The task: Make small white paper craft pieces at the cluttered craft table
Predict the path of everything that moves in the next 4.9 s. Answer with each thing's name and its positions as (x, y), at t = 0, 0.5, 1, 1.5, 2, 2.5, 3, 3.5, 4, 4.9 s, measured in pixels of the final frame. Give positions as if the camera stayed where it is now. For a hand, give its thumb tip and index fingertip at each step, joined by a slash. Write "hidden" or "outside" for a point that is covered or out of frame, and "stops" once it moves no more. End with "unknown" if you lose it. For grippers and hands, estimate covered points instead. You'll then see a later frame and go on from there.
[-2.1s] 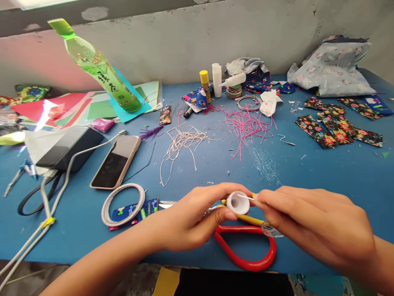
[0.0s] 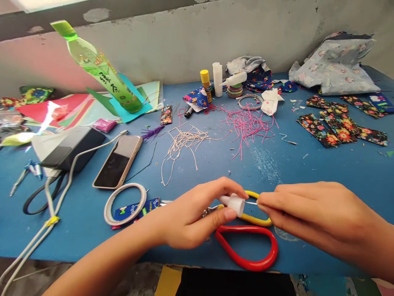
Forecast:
white plastic nozzle cap: (235, 205) (235, 203) (236, 207) (238, 227) (239, 228) (235, 216) (235, 210) (235, 209) (234, 201) (235, 200)
thin metal needle: (251, 203) (252, 201) (251, 208) (250, 227) (252, 229) (251, 221) (249, 215) (248, 219) (251, 206) (251, 201)
clear round plastic lid: (287, 233) (283, 233) (290, 246) (297, 258) (306, 261) (303, 258) (290, 249) (295, 257) (292, 244) (284, 236)
left hand: (236, 211)/(244, 201) (236, 212)/(246, 201) (237, 208)/(245, 205) (242, 226)/(246, 231) (241, 235)/(251, 233) (235, 219)/(246, 218) (233, 210)/(244, 208) (235, 216)/(247, 209) (234, 211)/(245, 196) (233, 212)/(242, 193)
right hand: (270, 209)/(262, 212) (273, 209)/(263, 214) (276, 217)/(271, 229) (259, 230)/(255, 243) (262, 235)/(266, 248) (256, 222)/(263, 236) (264, 220)/(260, 230) (260, 222)/(258, 234) (269, 214)/(262, 218) (271, 212)/(257, 210)

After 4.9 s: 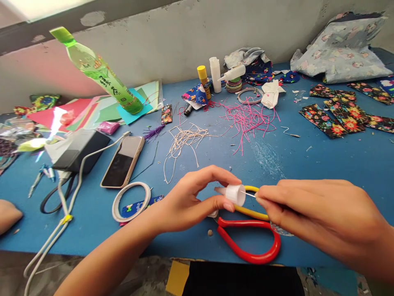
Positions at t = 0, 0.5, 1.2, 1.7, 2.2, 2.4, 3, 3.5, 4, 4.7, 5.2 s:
thin metal needle: (251, 195) (251, 204) (250, 205) (253, 192) (253, 194) (253, 196) (251, 206) (255, 193) (254, 193) (254, 196) (251, 200)
clear round plastic lid: (283, 229) (292, 242) (292, 245) hidden hidden hidden hidden hidden hidden hidden hidden
left hand: (233, 206)/(241, 187) (232, 204)/(241, 189) (231, 200)/(235, 189) (235, 208)/(237, 187) (238, 212)/(235, 191) (238, 213)/(236, 190) (237, 212)/(236, 192) (239, 212)/(235, 191) (239, 213)/(237, 190) (237, 199)/(248, 192) (232, 190)/(246, 205)
right hand: (270, 205)/(257, 204) (265, 205)/(253, 208) (271, 212)/(261, 216) (275, 208)/(268, 212) (279, 211)/(262, 210) (279, 208)/(265, 216) (275, 222)/(263, 223) (285, 215)/(259, 201) (283, 215)/(257, 197) (282, 218)/(257, 203) (279, 218)/(255, 207)

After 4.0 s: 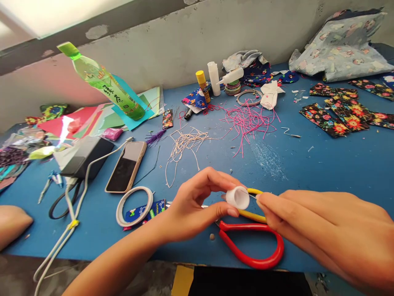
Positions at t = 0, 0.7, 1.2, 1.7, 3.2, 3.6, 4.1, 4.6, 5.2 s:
white plastic nozzle cap: (238, 197) (239, 201) (236, 205) (240, 207) (241, 204) (241, 203) (241, 203) stops
thin metal needle: (253, 197) (252, 200) (250, 203) (254, 204) (253, 213) (253, 201) stops
left hand: (238, 217)/(235, 194) (235, 203)/(246, 195) (231, 194)/(245, 209) (235, 193)/(247, 204) (239, 208)/(251, 199) (237, 202)/(247, 195) (238, 198)/(247, 195) (236, 192)/(246, 196) (237, 196)/(249, 196)
right hand: (282, 219)/(256, 201) (280, 222)/(256, 206) (278, 222)/(254, 210) (277, 223)/(261, 219) (271, 218)/(275, 238) (280, 218)/(265, 222) (281, 218)/(263, 220) (288, 209)/(275, 224) (287, 212)/(284, 232)

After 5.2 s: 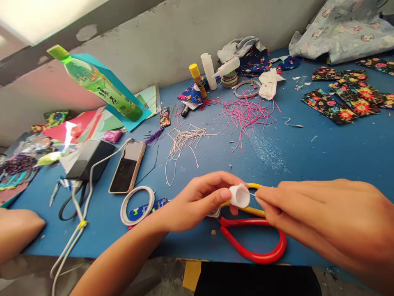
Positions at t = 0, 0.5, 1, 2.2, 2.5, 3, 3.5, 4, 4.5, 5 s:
right hand: (286, 207)/(284, 228) (285, 203)/(280, 221) (283, 202)/(266, 210) (272, 210)/(261, 218) (281, 203)/(266, 212) (278, 205)/(264, 212) (270, 200)/(267, 218) (289, 200)/(268, 215) (290, 208)/(268, 215) (290, 205)/(263, 209)

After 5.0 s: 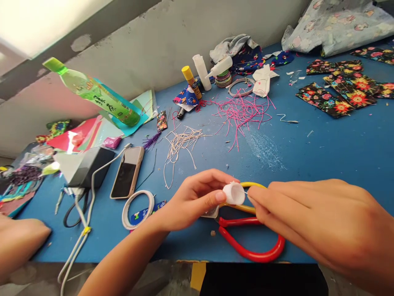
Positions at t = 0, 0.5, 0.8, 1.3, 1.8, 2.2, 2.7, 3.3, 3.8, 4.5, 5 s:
white plastic nozzle cap: (234, 194) (233, 191) (235, 194) (234, 195) (231, 204) (231, 208) (230, 204) (233, 190) (233, 197) (225, 201) (222, 215)
thin metal needle: (246, 193) (247, 192) (248, 193) (247, 195) (239, 200) (238, 209) (237, 213) (245, 189) (245, 196) (236, 200) (229, 212)
clear round plastic lid: hidden hidden hidden hidden (286, 239) (292, 248) (291, 255) hidden hidden hidden hidden
left hand: (228, 194)/(238, 187) (228, 191)/(237, 183) (232, 198)/(237, 185) (226, 199)/(235, 188) (223, 207)/(233, 195) (223, 209)/(233, 200) (222, 205)/(232, 194) (228, 196)/(231, 184) (224, 198)/(233, 190) (224, 179)/(234, 208) (233, 184)/(222, 228)
right hand: (281, 202)/(256, 207) (282, 203)/(258, 209) (281, 204)/(258, 207) (275, 207)/(253, 208) (256, 207)/(251, 218) (256, 216)/(249, 224) (260, 222)/(253, 228) (277, 205)/(254, 200) (271, 212)/(253, 210) (271, 220)/(234, 199) (256, 231)/(240, 226)

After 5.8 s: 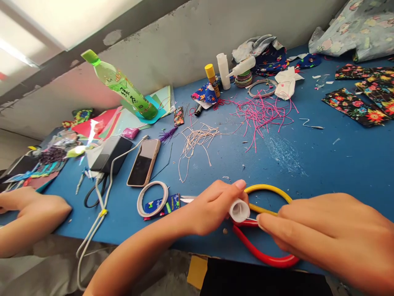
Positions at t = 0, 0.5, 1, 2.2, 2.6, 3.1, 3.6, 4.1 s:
white plastic nozzle cap: (239, 210) (242, 209) (246, 207) (249, 212) (244, 206) (243, 202) (248, 204) (244, 201)
thin metal needle: (252, 220) (253, 206) (252, 210) hidden (252, 209) (251, 205) stops
clear round plastic lid: hidden hidden hidden (301, 253) (295, 246) (292, 243) hidden hidden
left hand: (248, 180)/(240, 221) (247, 183)/(239, 217) (251, 186)/(233, 211) (253, 196)/(240, 215) (248, 190)/(238, 210) (247, 187)/(236, 205) (251, 190)/(240, 208) (246, 180)/(237, 209)
right hand: (285, 233)/(272, 242) (288, 228)/(267, 225) (281, 218)/(261, 224) (264, 214)/(274, 235) (263, 208)/(261, 225) (266, 207)/(263, 221) (274, 215)/(263, 227) (283, 222)/(260, 219)

